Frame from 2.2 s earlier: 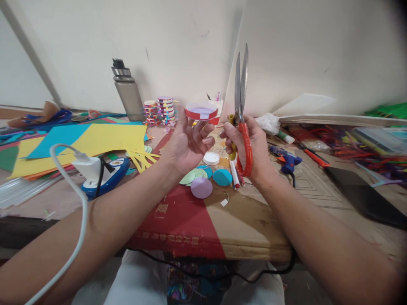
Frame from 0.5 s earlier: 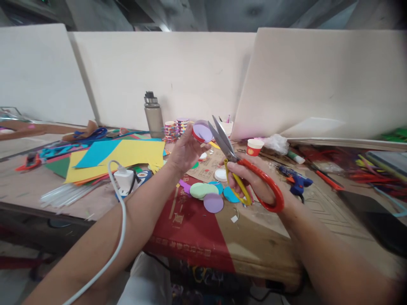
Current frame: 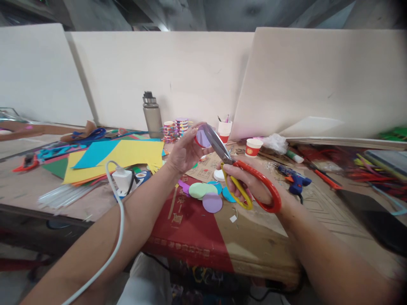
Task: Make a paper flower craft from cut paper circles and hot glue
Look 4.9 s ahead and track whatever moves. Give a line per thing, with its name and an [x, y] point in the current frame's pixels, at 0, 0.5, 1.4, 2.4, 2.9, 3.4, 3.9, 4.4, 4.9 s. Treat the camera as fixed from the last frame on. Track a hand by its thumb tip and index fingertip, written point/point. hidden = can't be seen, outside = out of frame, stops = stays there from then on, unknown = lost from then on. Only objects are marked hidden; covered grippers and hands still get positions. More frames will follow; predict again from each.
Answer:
left hand: [198, 128]/[206, 124] [200, 133]/[206, 126] [200, 135]/[206, 124] [195, 136]/[204, 127] [197, 137]/[205, 129] [198, 138]/[205, 129] [198, 136]/[206, 129] [195, 125]/[200, 133] [204, 133]/[200, 135]
right hand: [220, 166]/[232, 183] [220, 167]/[235, 183] [221, 170]/[227, 179] [225, 164]/[231, 182] [226, 163]/[236, 185] [226, 163]/[237, 187] [225, 162]/[236, 183] [226, 164]/[231, 178] [240, 166]/[233, 155]

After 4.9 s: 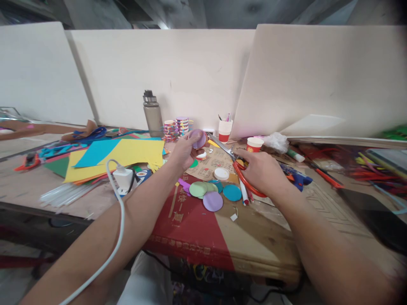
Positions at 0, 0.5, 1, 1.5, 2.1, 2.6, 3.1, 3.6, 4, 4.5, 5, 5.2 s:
red paper ring with purple circle: [198, 139] [198, 139] [200, 141] [201, 142] [201, 143] [200, 142] [202, 143] [202, 145] stops
left hand: [204, 131]/[201, 134] [204, 134]/[202, 135] [206, 136]/[205, 138] [208, 138]/[208, 138] [207, 139]/[207, 140] [205, 140]/[206, 139] [207, 140]/[207, 140] [208, 142]/[208, 141] stops
right hand: [240, 165]/[233, 154] [242, 165]/[235, 155] [242, 166]/[235, 155] [241, 165]/[234, 155] [241, 165]/[234, 156] [240, 165]/[232, 154] [240, 164]/[232, 155] [241, 164]/[234, 156] [241, 164]/[234, 156] [243, 164]/[235, 157] [249, 166]/[236, 155] [250, 165]/[236, 153]

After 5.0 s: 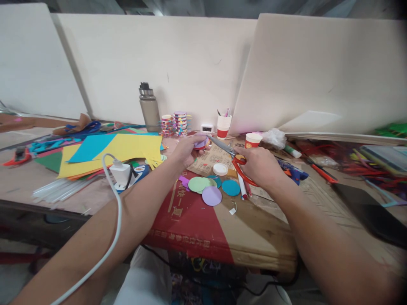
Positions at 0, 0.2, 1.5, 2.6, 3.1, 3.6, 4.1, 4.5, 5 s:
scissors with red and yellow handles: [234, 155] [236, 155] [240, 145] [239, 153] [241, 153] [235, 162] [233, 155] [202, 161] [200, 156]
red paper ring with purple circle: [201, 143] [200, 143] [204, 142] [219, 159] [204, 149] [203, 148] [196, 140] [184, 132] [187, 134]
left hand: [206, 138]/[206, 137] [206, 139]/[207, 137] [210, 140]/[210, 138] [227, 161]/[228, 156] [210, 144]/[209, 143] [205, 143]/[202, 142] [196, 134]/[197, 133] [184, 128]/[181, 124] [188, 132]/[185, 129]
right hand: [247, 162]/[234, 151] [248, 161]/[235, 149] [235, 155]/[230, 144] [224, 160]/[227, 145] [225, 162]/[228, 155] [238, 165]/[235, 159] [239, 164]/[234, 154] [216, 167]/[205, 159] [215, 158]/[202, 157]

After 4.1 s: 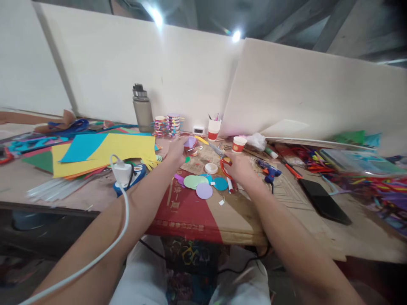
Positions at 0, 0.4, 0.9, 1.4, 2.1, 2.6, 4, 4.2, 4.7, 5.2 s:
scissors with red and yellow handles: [223, 157] [198, 162] [195, 157] [210, 156] stops
red paper ring with purple circle: [190, 142] [180, 135] [182, 137] [191, 142] [200, 147] [211, 143] [208, 150] [212, 150] [211, 148] [206, 147]
white paper cup bottom: [211, 168] [211, 168] [211, 168] [210, 167] [213, 153] [214, 146] [209, 148] [212, 148] [211, 146] [206, 145]
left hand: [191, 138]/[191, 137] [180, 132]/[177, 128] [183, 135]/[181, 132] [193, 144]/[192, 137] [197, 140]/[201, 138] [209, 140]/[213, 133] [211, 149]/[212, 146] [215, 149]/[215, 145] [215, 149]/[213, 147] [210, 143]/[207, 142]
right hand: [227, 164]/[223, 156] [207, 167]/[198, 160] [207, 159]/[195, 158] [208, 169]/[204, 163] [212, 159]/[215, 148] [211, 152]/[215, 139] [217, 147]/[216, 148] [216, 150]/[216, 150] [216, 151]/[216, 151] [233, 145]/[232, 146]

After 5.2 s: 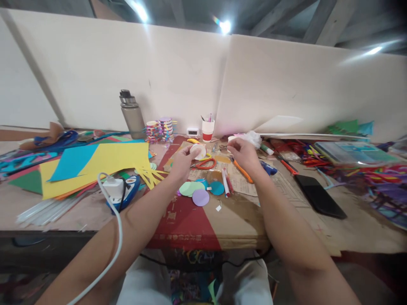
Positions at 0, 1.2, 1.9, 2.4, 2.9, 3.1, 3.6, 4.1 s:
red paper ring with purple circle: [199, 152] [198, 151] [209, 159] stops
white paper cup bottom: [199, 151] [198, 150] [209, 157] stops
white marker with red ends: [229, 181] [227, 179] [243, 148] [239, 151] [237, 152] stops
left hand: [202, 149]/[201, 148] [203, 152]/[203, 150] [213, 161]/[213, 159] stops
right hand: [227, 148]/[226, 149] [228, 181]/[228, 182] [229, 149]/[233, 149] [225, 152]/[227, 152] [224, 154]/[226, 155] stops

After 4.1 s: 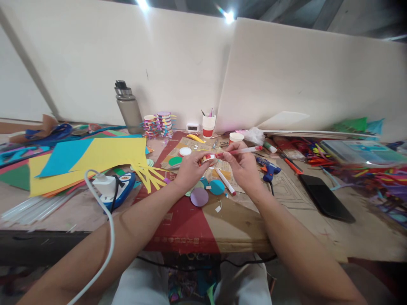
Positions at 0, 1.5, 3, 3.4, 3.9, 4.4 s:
red paper ring with purple circle: [209, 158] [210, 159] [203, 151] [210, 155] [212, 159] [207, 158]
white paper cup bottom: [209, 156] [210, 157] [202, 150] [210, 153] [212, 157] [207, 152]
white marker with red ends: [242, 151] [242, 153] [236, 155] [232, 160] [228, 162] [243, 164]
left hand: [212, 160]/[214, 155] [214, 162]/[218, 157] [205, 148]/[201, 146] [213, 154]/[208, 151] [218, 163]/[216, 156] [212, 154]/[208, 149]
right hand: [224, 152]/[227, 153] [223, 154]/[225, 156] [220, 153]/[221, 150] [214, 159]/[217, 152] [217, 166]/[215, 157] [226, 155]/[224, 153]

